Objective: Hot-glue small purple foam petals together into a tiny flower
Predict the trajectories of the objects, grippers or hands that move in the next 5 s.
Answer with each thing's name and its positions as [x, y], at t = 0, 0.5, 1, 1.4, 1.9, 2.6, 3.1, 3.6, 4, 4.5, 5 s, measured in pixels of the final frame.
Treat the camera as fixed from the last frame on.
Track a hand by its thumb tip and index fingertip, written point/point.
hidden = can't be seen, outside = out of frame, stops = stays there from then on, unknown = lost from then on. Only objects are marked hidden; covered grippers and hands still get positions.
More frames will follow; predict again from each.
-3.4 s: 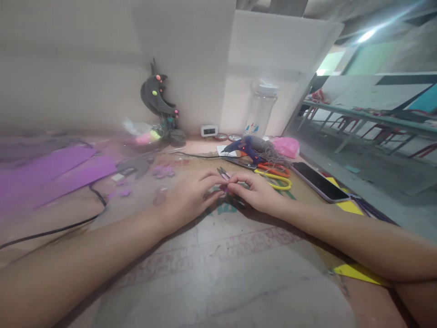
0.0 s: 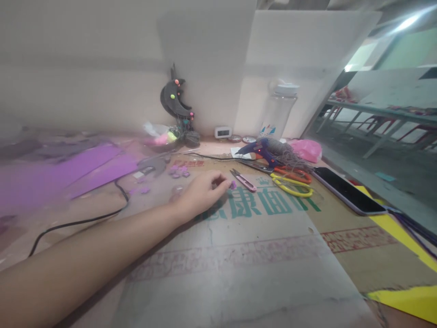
blue hot glue gun: [257, 149] [257, 149] [257, 149] [257, 149] [257, 149] [257, 149] [257, 149] [257, 149] [257, 149] [258, 150] [279, 142]

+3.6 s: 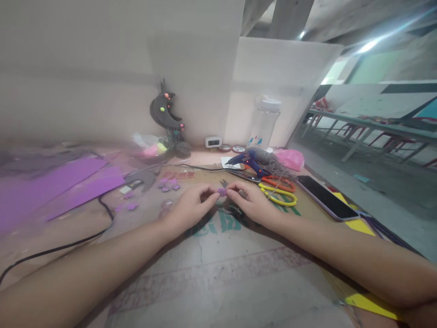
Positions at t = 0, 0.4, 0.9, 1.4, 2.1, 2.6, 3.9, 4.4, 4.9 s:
blue hot glue gun: [245, 159] [245, 159] [246, 159] [264, 154] [257, 193] stops
right hand: [227, 192]/[226, 197] [248, 168]/[252, 170] [249, 171]/[252, 162] [255, 164]/[256, 171] [248, 200]/[250, 197] [249, 199]/[252, 198] stops

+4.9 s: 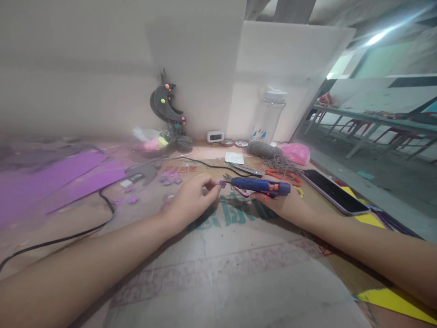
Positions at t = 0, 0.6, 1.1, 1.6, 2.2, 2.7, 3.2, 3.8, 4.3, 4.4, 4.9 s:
right hand: [251, 193]/[258, 194] [251, 192]/[259, 194] [251, 191]/[256, 192] [250, 192]/[256, 191] stops

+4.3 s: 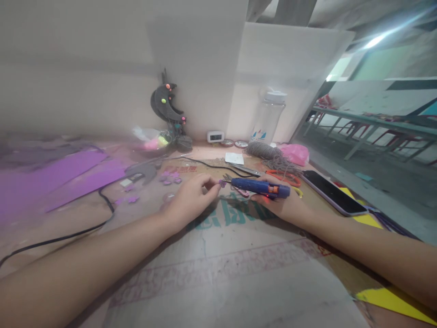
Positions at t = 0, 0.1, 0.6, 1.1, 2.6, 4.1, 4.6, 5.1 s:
blue hot glue gun: [261, 188] [260, 188] [260, 187] [261, 186] [261, 159] [253, 151] [255, 151] [251, 151]
right hand: [251, 196]/[253, 190] [251, 195]/[253, 190] [251, 194]/[253, 190] [251, 193]/[253, 188] [261, 164]/[263, 160] [261, 159]/[260, 153] [272, 153]/[273, 150] [235, 200]/[234, 201]

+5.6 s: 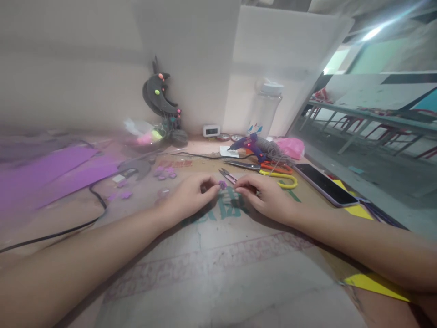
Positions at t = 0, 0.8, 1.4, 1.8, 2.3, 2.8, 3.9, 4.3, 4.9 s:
small purple foam flower: [222, 185] [227, 190] [228, 191] [228, 193] [228, 195] [228, 194] [227, 190] stops
left hand: [218, 188]/[217, 193] [222, 192]/[221, 198] [225, 192]/[226, 197] [225, 195]/[228, 197] [224, 196]/[228, 198] [227, 197]/[227, 199] [222, 189]/[223, 195] stops
right hand: [239, 188]/[235, 191] [234, 191]/[231, 193] [232, 195]/[231, 196] [233, 194]/[232, 194] [232, 194]/[230, 194] [232, 197]/[229, 196] [234, 190]/[223, 181] [228, 193]/[219, 181] [228, 189]/[227, 189]

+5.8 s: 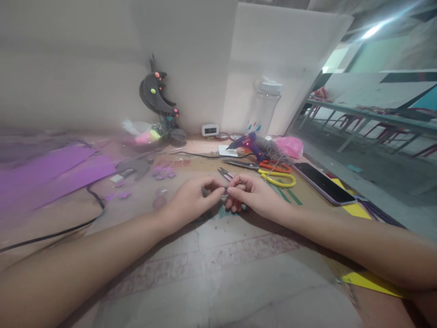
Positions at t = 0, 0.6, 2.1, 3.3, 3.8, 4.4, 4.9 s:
pink thread snips: [227, 176] [227, 176] [227, 176] [227, 176] [231, 176] [246, 176] [236, 184]
left hand: [222, 189]/[224, 196] [225, 189]/[227, 195] [223, 193]/[220, 200] [221, 193]/[220, 196] [223, 196]/[224, 196] [216, 192]/[218, 191] [215, 190]/[218, 189]
right hand: [226, 189]/[231, 193] [227, 185]/[232, 189] [230, 190]/[227, 188] [242, 171]/[242, 174] [236, 180]/[230, 174] [244, 179]/[235, 168] [242, 188]/[232, 180]

